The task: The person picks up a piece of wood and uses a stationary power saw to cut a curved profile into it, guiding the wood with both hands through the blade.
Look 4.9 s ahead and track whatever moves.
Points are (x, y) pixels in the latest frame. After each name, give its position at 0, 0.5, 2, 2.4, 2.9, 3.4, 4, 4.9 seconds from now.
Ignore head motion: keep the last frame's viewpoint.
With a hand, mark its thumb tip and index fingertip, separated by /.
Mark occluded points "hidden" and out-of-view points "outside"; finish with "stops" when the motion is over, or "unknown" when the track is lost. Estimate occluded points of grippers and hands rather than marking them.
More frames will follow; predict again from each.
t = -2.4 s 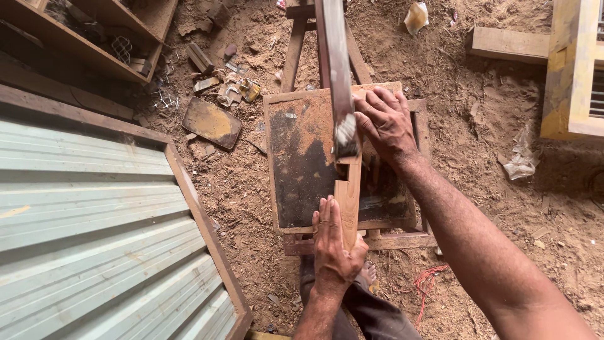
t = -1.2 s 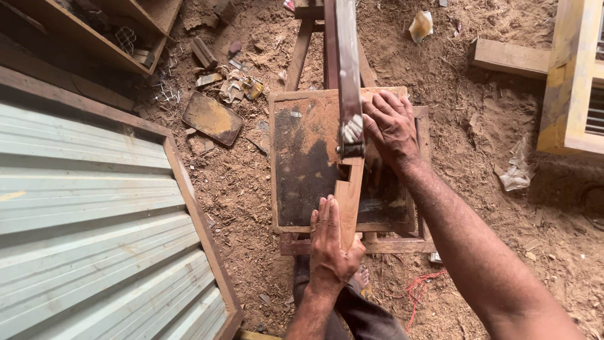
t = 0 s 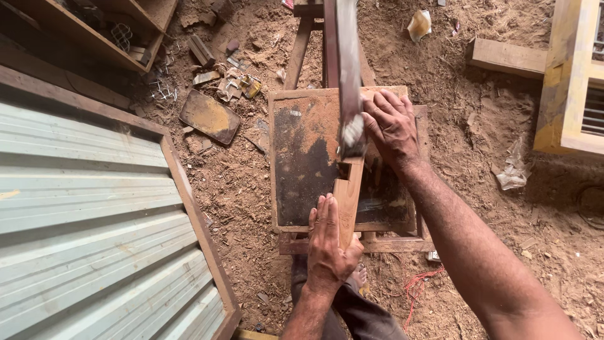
left hand: (349, 237)/(328, 201) (347, 240)/(326, 200) (337, 235)/(322, 196) (337, 234)/(322, 194) (336, 232)/(322, 193) (333, 231)/(320, 191) (331, 230)/(319, 189) (328, 229)/(318, 185)
right hand: (364, 116)/(364, 99) (363, 116)/(365, 98) (365, 115)/(368, 95) (365, 114)/(369, 96) (368, 114)/(371, 97) (368, 113)/(372, 96) (370, 111)/(373, 99) (373, 111)/(378, 96)

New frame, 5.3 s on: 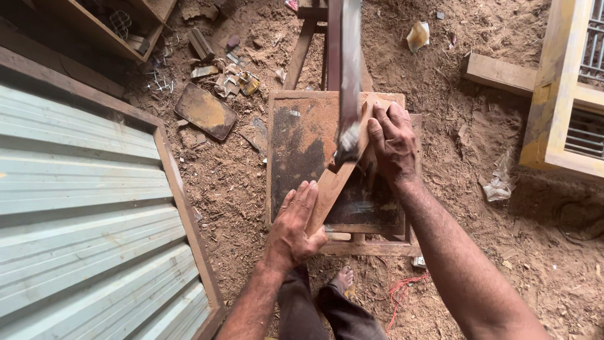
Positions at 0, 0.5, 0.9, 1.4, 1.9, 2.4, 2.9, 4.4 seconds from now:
notched wooden piece: (342, 173) (344, 174) (346, 174) (344, 173) (350, 174) (358, 192) (366, 218) (365, 308)
small thin wood offcut: hidden hidden hidden hidden hidden hidden (370, 184) (227, 141)
left hand: (317, 230)/(309, 186) (313, 234)/(310, 189) (317, 233)/(311, 185) (314, 230)/(312, 183) (316, 229)/(314, 185) (298, 231)/(317, 208) (323, 287)/(325, 252) (302, 244)/(308, 208)
right hand: (374, 123)/(379, 107) (378, 128)/(382, 113) (383, 124)/(387, 109) (383, 122)/(387, 109) (389, 126)/(393, 114) (403, 185)/(435, 159) (332, 270)/(329, 253) outside

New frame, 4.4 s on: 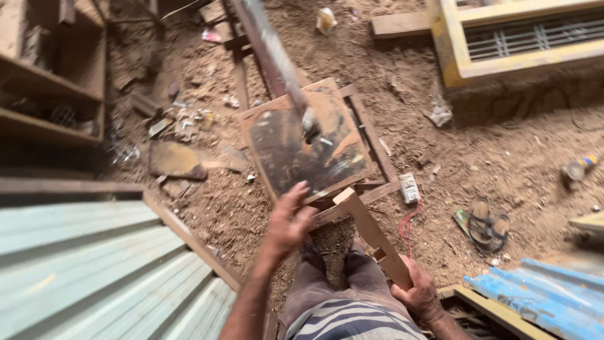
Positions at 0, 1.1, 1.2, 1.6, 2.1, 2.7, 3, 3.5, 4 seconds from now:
notched wooden piece: (376, 242) (265, 198) (261, 190) (251, 177) (249, 175) (247, 174) (247, 172) (246, 172) (295, 220)
left hand: (309, 212)/(301, 186) (264, 202)/(274, 183) (259, 197)/(267, 179) (247, 187)/(252, 164) (242, 185)/(249, 161) (239, 183)/(247, 161) (242, 180)/(246, 158) (240, 179)/(241, 162) (291, 216)/(292, 206)
right hand: (392, 285)/(400, 256) (299, 222)/(288, 201) (293, 210)/(282, 186) (276, 203)/(272, 177) (271, 201)/(268, 174) (267, 199)/(267, 172) (267, 196)/(267, 169) (266, 191)/(264, 165) (312, 276)/(309, 241)

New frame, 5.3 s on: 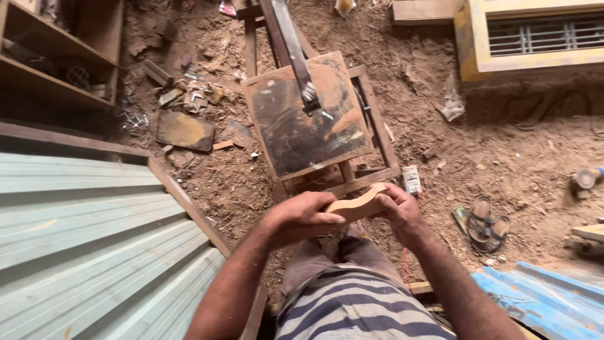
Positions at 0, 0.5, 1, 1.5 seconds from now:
notched wooden piece: (340, 208) (315, 209) (308, 214) (312, 212)
left hand: (342, 223)/(334, 215) (292, 222)/(284, 207) (284, 221)/(279, 214) (289, 224)/(284, 217)
right hand: (381, 196)/(370, 190) (393, 191)/(372, 187) (383, 195)/(364, 194) (380, 190)/(367, 191)

